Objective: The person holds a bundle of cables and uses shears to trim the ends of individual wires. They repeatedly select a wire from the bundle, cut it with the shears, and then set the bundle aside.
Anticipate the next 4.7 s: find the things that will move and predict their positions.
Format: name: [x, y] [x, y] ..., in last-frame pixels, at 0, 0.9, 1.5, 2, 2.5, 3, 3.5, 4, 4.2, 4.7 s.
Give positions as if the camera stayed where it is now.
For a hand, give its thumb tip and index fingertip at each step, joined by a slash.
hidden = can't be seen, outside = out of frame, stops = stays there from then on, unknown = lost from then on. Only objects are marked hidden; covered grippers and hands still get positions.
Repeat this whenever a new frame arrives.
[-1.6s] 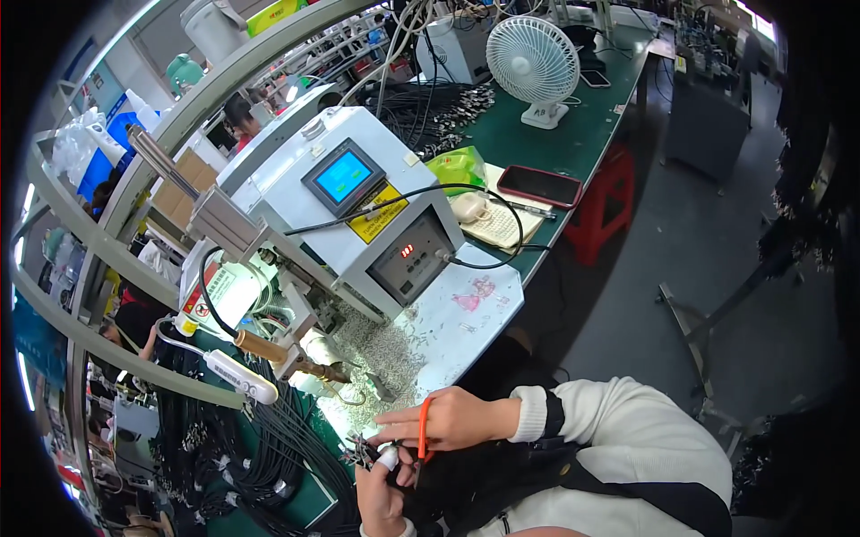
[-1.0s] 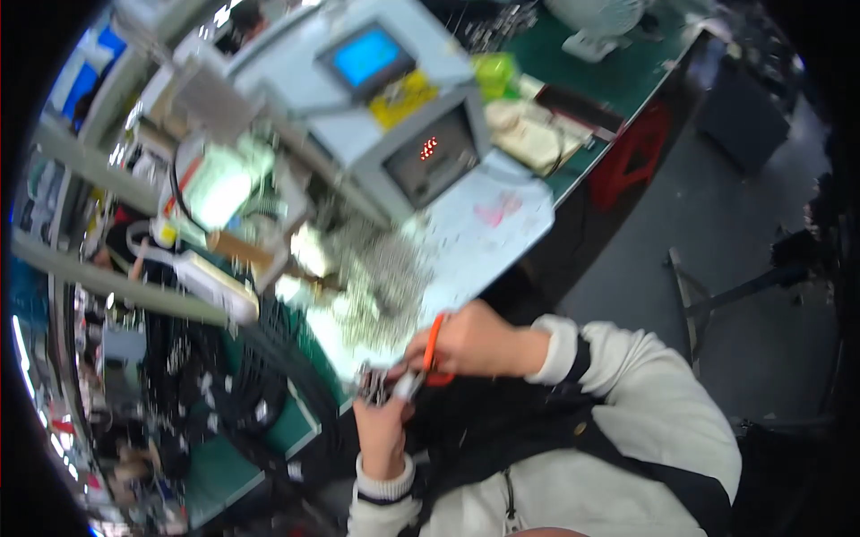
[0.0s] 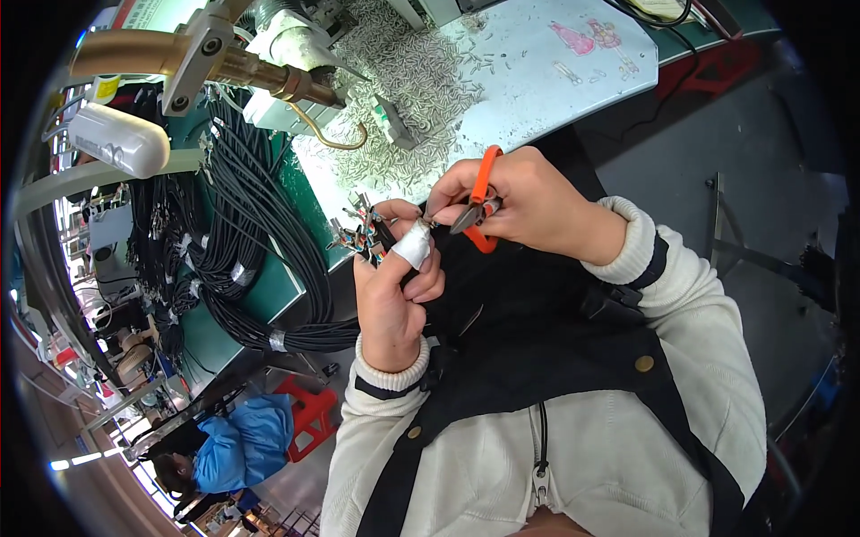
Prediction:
orange-handled shears: [480, 207] [494, 211] [478, 241] [466, 262] [480, 203] [463, 220] [402, 89] [405, 96] [404, 96] [440, 119]
bundle of black cables with metal connectors: [372, 238] [360, 246] [383, 262] [383, 267] [350, 251] [344, 224] [330, 146] [335, 153] [331, 153] [333, 204]
left hand: [416, 237]/[412, 214] [411, 239]/[395, 215] [426, 225]/[407, 214] [426, 233]/[403, 221] [409, 236]/[399, 223] [392, 210]/[389, 197] [360, 134]/[366, 130] [357, 139]/[358, 141] [356, 140]/[359, 140] [374, 188]/[380, 177]
right hand: [451, 215]/[448, 203] [449, 221]/[446, 205] [449, 211]/[433, 194] [458, 221]/[440, 206] [445, 221]/[457, 216] [449, 233]/[471, 228] [402, 108]/[406, 110] [400, 116]/[406, 113] [400, 115]/[406, 113] [400, 145]/[414, 142]

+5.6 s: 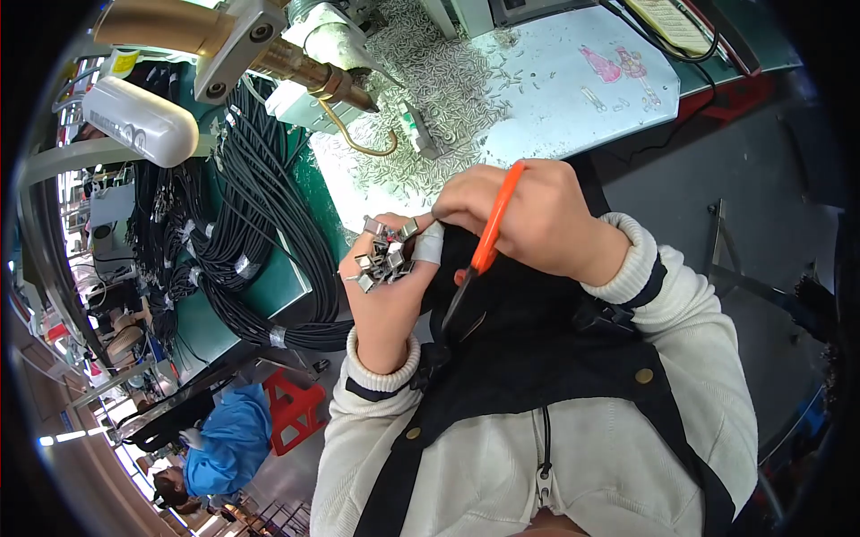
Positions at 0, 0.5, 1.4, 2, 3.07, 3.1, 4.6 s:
orange-handled shears: [478, 262] [471, 248] [479, 231] [471, 103] [465, 120] [471, 122] [497, 193]
bundle of black cables with metal connectors: [387, 255] [389, 249] [374, 241] [349, 147] [344, 185] [344, 195] [371, 251]
left hand: [427, 232]/[415, 212] [440, 233]/[425, 216] [426, 226]/[416, 210] [385, 141]/[388, 135] [387, 173]/[396, 164] [388, 180]/[397, 170] [428, 226]/[412, 211]
right hand: [463, 214]/[452, 202] [456, 208]/[459, 196] [461, 248]/[494, 234] [443, 135]/[451, 136] [434, 140]/[442, 141] [435, 145]/[444, 145] [445, 213]/[453, 210]

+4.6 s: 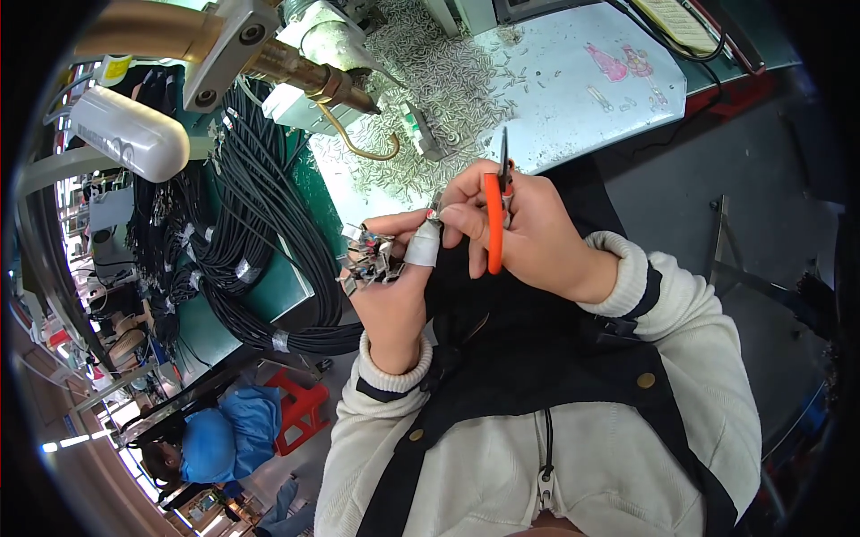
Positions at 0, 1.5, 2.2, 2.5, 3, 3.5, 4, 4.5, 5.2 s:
orange-handled shears: [501, 196] [431, 101] [470, 154] [478, 167] [510, 273] [495, 196] [476, 235] [471, 231] [433, 96]
bundle of black cables with metal connectors: [372, 258] [349, 153] [388, 231] [380, 240] [374, 249] [395, 256] [362, 253] [357, 239] [347, 151]
left hand: [430, 230]/[414, 215] [381, 146]/[378, 144] [429, 220]/[437, 217] [436, 233]/[439, 215] [431, 243]/[429, 219] [439, 226]/[425, 211] [421, 232]/[410, 215] [412, 218]/[405, 205] [379, 143]/[381, 145]
right hand: [448, 218]/[456, 213] [425, 121]/[432, 119] [433, 184]/[446, 178] [448, 201]/[446, 171] [482, 216]/[464, 210] [456, 211]/[456, 202] [455, 256]/[486, 235] [454, 248]/[480, 238] [422, 119]/[430, 116]

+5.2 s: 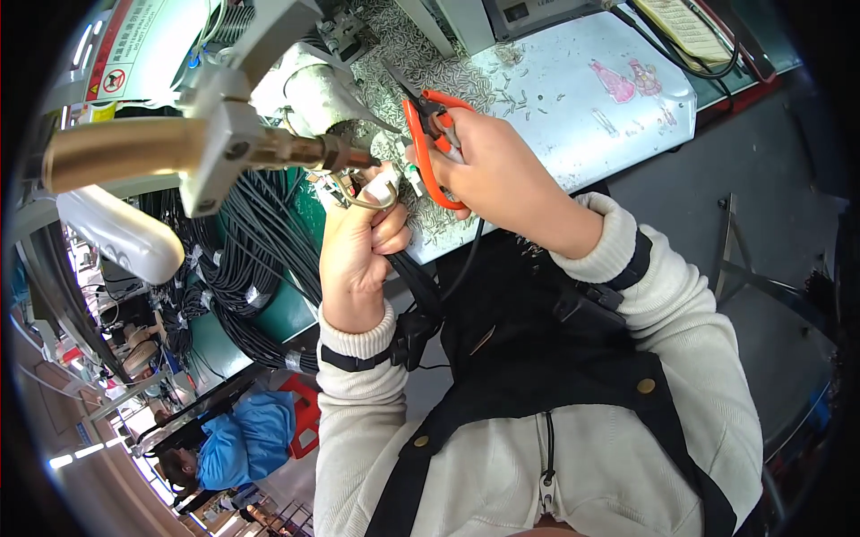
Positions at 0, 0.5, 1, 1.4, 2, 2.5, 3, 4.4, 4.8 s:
orange-handled shears: [431, 126] [432, 129] [519, 192] [484, 213] [501, 262] [495, 327] [511, 297] [503, 269] [472, 271]
bundle of black cables with metal connectors: [347, 188] [344, 190] [376, 277] [393, 294] [410, 288] [391, 285] [394, 292] [376, 302] [371, 297]
left hand: [378, 178]/[381, 178] [381, 184]/[380, 182] [419, 256]/[427, 236] [447, 282]/[447, 259] [455, 287]/[441, 276] [423, 287]/[431, 259] [436, 285]/[427, 255] [424, 288]/[413, 273] [416, 278]/[412, 267]
right hand: [420, 153]/[429, 146] [422, 155]/[432, 146] [457, 205]/[465, 195] [454, 234]/[449, 223] [477, 250]/[465, 228] [466, 266]/[452, 263] [473, 262]/[459, 248] [466, 286]/[480, 272] [463, 283]/[496, 275]

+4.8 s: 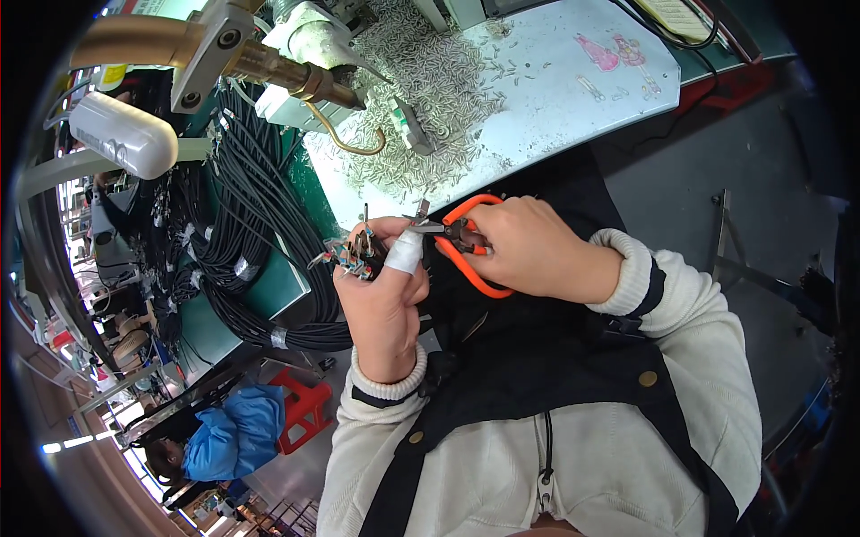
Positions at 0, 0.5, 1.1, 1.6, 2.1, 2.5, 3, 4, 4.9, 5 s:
orange-handled shears: [465, 236] [431, 93] [423, 93] [434, 99] [459, 172] [467, 182] [476, 186] [422, 91] [458, 109] [477, 122]
bundle of black cables with metal connectors: [360, 254] [345, 142] [342, 154] [335, 166] [354, 232] [366, 258] [360, 245] [337, 145] [337, 185] [325, 210]
left hand: [407, 235]/[403, 225] [373, 144]/[378, 139] [374, 145]/[372, 141] [379, 159]/[381, 145] [410, 224]/[405, 206] [422, 218]/[405, 206] [413, 222]/[397, 206] [377, 138]/[379, 130] [376, 170]/[388, 153] [379, 189]/[387, 167]
right hand: [455, 248]/[489, 242] [416, 116]/[439, 125] [413, 116]/[423, 119] [414, 129]/[425, 124] [431, 194]/[438, 169] [442, 211]/[438, 184] [434, 205]/[447, 202] [417, 117]/[424, 118] [430, 137]/[444, 130] [437, 148]/[455, 131]

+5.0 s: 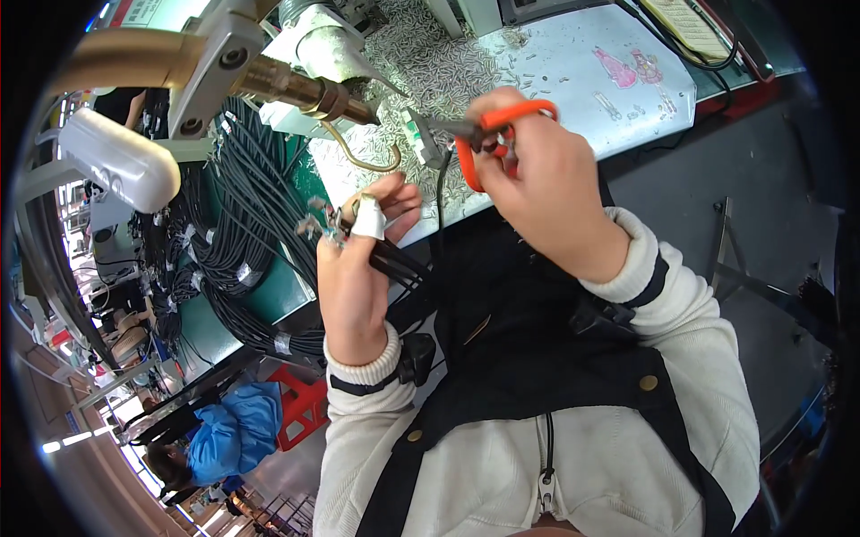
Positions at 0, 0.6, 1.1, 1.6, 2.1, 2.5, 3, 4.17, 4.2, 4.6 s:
orange-handled shears: [490, 138] [467, 205] [492, 233] [489, 252] [493, 218] [469, 253] [483, 150] [463, 128] [468, 132] [470, 177]
bundle of black cables with metal connectors: [333, 224] [405, 261] [369, 261] [402, 304] [379, 265] [362, 269] [350, 166] [351, 192] [351, 200] [426, 243]
left hand: [389, 203]/[396, 179] [450, 269]/[427, 224] [430, 262]/[423, 250] [440, 261]/[421, 243] [426, 250]/[412, 237] [415, 251]/[405, 238] [389, 157]/[391, 149] [395, 181]/[407, 176] [397, 187]/[410, 183] [453, 254]/[460, 244]
right hand: [449, 164]/[467, 146] [455, 236]/[463, 208] [451, 246]/[446, 215] [458, 249]/[459, 229] [446, 242]/[455, 240] [453, 275]/[485, 259] [450, 177]/[469, 189] [442, 156]/[453, 147] [444, 162]/[455, 150] [441, 221]/[447, 201]

